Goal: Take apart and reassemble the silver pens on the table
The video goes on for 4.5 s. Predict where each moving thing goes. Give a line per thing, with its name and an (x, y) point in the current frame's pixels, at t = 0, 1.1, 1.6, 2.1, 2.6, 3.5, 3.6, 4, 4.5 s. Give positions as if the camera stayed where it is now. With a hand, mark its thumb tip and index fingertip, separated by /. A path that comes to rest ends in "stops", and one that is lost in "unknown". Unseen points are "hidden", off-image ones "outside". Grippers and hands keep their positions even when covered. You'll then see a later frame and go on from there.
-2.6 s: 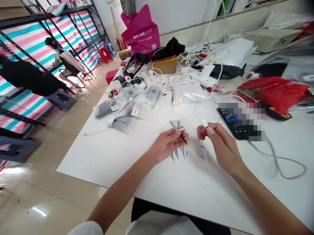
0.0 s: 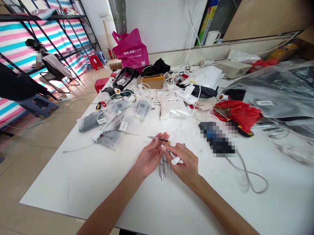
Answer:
silver pen grip section with refill: (157, 138) (165, 139) (163, 139) (163, 139) (163, 139) (164, 135) (166, 136) (166, 136) (168, 138)
white pen barrel: (175, 159) (178, 159) (178, 159) (179, 159) (175, 156) (177, 147) (176, 147) (175, 149) (184, 154)
left hand: (158, 138)/(161, 135) (167, 139)/(173, 135) (167, 140)/(172, 135) (167, 140)/(171, 135) (167, 140)/(171, 135) (167, 139)/(170, 141) (170, 142)/(173, 145) (170, 141)/(171, 147) (171, 143)/(174, 147)
right hand: (167, 150)/(163, 148) (171, 149)/(169, 150) (170, 151)/(169, 149) (170, 151)/(169, 149) (171, 150)/(168, 149) (173, 147)/(175, 148) (172, 147)/(174, 149) (174, 148)/(174, 151) (176, 148)/(173, 146)

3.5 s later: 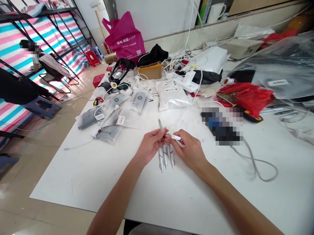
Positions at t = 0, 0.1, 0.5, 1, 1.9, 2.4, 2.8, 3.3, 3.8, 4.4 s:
silver pen grip section with refill: (161, 126) (163, 127) (163, 127) (166, 129) (158, 129) (159, 128) (154, 127) (158, 129) stops
white pen barrel: (176, 138) (175, 138) (174, 141) (182, 145) (176, 154) (177, 155) (176, 153) (175, 154) stops
left hand: (164, 130)/(168, 132) (167, 133)/(171, 137) (167, 132)/(169, 138) (168, 133)/(172, 137) (161, 129)/(167, 128) (163, 130)/(168, 128) (158, 128)/(162, 125) (162, 130)/(168, 127) stops
right hand: (171, 138)/(173, 139) (171, 138)/(173, 140) (172, 139)/(173, 142) (174, 139)/(170, 137) (170, 143)/(165, 140) (170, 143)/(166, 139) (170, 143)/(165, 139) (171, 142)/(165, 138) (169, 144)/(164, 140) (170, 145)/(165, 141)

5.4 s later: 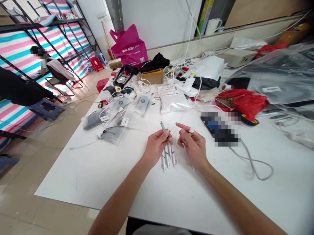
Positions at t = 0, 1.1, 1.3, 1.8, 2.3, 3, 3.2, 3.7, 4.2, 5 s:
silver pen grip section with refill: (163, 127) (167, 128) (169, 131) (160, 124) (166, 129) (147, 122) (148, 122) (150, 122) (153, 122) (152, 125)
white pen barrel: (191, 131) (180, 135) (179, 136) (182, 133) (178, 135) (180, 136) (172, 139) (172, 141) (173, 139) (177, 136)
left hand: (169, 131)/(171, 134) (170, 136)/(173, 136) (172, 140)/(174, 140) (164, 131)/(165, 130) (169, 134)/(169, 133) (151, 124)/(151, 122) (152, 125)/(152, 122) (155, 126)/(157, 123) (160, 129)/(162, 124) (162, 130)/(162, 128)
right hand: (183, 130)/(177, 123) (173, 138)/(173, 143) (174, 142)/(173, 146) (173, 136)/(173, 137) (170, 136)/(171, 144) (171, 136)/(173, 139) (165, 142)/(170, 146) (164, 142)/(168, 147) (166, 140)/(170, 146) (170, 136)/(172, 141)

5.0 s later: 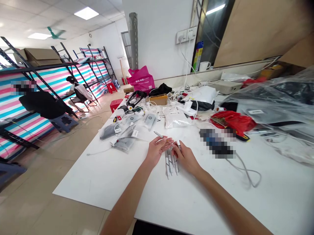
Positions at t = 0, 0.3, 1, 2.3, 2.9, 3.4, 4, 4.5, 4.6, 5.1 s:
white pen barrel: (179, 145) (179, 145) (180, 145) (173, 149) (170, 150) (172, 151) stops
right hand: (173, 145)/(175, 150) (173, 145)/(176, 149) (174, 146)/(180, 149) (172, 150)/(168, 147) stops

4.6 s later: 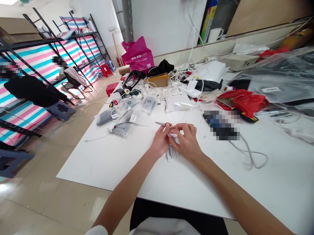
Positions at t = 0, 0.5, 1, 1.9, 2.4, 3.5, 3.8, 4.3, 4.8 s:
silver pen grip section with refill: (161, 123) (161, 124) (159, 123) (154, 118) (157, 117) (166, 122) (166, 122) (166, 121) (168, 120)
white pen barrel: (175, 136) (174, 136) (175, 137) (184, 125) (177, 130) (174, 131) stops
left hand: (171, 124)/(171, 126) (170, 124)/(172, 125) (167, 122)/(169, 123) (162, 118)/(163, 120) (166, 121)/(167, 122) (175, 128)/(177, 127) (174, 127)/(178, 126) (174, 127)/(179, 126) (172, 126)/(173, 125)
right hand: (171, 135)/(170, 132) (172, 135)/(169, 131) (171, 135)/(169, 133) (182, 125)/(180, 122) (175, 131)/(172, 127) (173, 132)/(172, 131) (174, 131)/(168, 129) (172, 132)/(171, 133) (174, 130)/(171, 133)

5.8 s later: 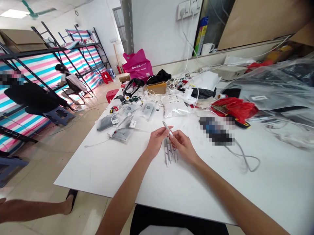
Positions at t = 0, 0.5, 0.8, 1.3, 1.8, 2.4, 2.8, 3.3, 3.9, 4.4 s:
silver pen grip section with refill: (166, 125) (165, 126) (164, 125) (160, 124) (158, 124) (162, 126) (163, 125) (157, 123) (161, 127) (159, 125)
white pen barrel: (171, 134) (170, 135) (170, 139) (160, 133) (159, 133) (162, 135) (163, 135) (163, 136) (166, 138) (166, 136)
left hand: (169, 130)/(172, 128) (169, 130)/(173, 131) (167, 129)/(173, 129) (160, 124)/(167, 125) (157, 123)/(164, 128) (160, 124)/(169, 131) (164, 126)/(166, 132) (159, 125)/(162, 123) (160, 124)/(164, 127) (158, 124)/(161, 123)
right hand: (171, 135)/(171, 138) (170, 136)/(169, 140) (171, 134)/(167, 146) (194, 129)/(201, 127) (225, 118)/(229, 124) (228, 118)/(225, 122) unknown

